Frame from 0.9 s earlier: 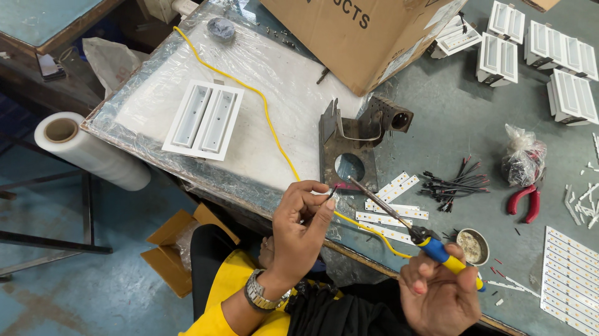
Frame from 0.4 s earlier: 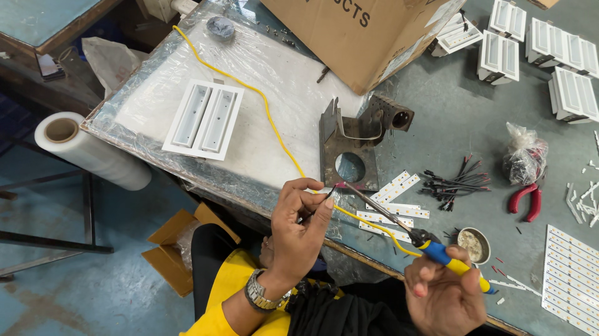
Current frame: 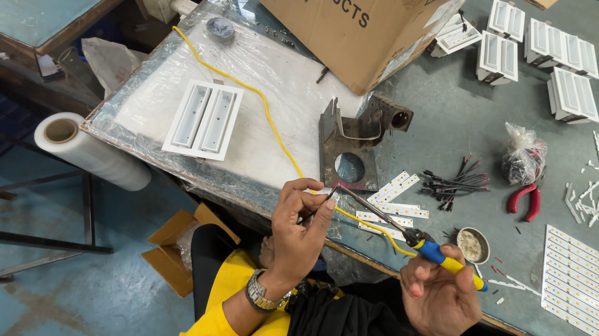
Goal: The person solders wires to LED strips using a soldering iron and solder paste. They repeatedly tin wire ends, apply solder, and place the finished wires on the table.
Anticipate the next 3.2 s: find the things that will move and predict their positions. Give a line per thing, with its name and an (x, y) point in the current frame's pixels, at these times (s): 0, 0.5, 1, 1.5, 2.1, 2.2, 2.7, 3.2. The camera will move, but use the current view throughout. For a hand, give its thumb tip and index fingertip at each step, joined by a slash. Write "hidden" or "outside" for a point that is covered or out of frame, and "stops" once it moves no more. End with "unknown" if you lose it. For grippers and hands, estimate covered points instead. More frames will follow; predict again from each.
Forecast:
blue and yellow soldering iron: (425, 246) (425, 249) (427, 248) (429, 248) (434, 199) (431, 188) (405, 134) (406, 137)
short black and red wire: (329, 195) (329, 196) (331, 196) (330, 195) (318, 210) (303, 214) (256, 225) (368, 236)
left hand: (331, 203)/(327, 205) (330, 203)/(326, 204) (332, 203)/(327, 203) (332, 205)/(328, 204) (315, 221)/(312, 218) (300, 223)/(297, 220) (256, 234)/(252, 230) (361, 247)/(357, 241)
right hand: (473, 273)/(444, 255) (474, 274)/(445, 255) (473, 273)/(445, 254) (475, 274)/(447, 254) (458, 231)/(449, 204) (457, 218)/(447, 191) (419, 139)/(418, 121) (393, 247)/(377, 235)

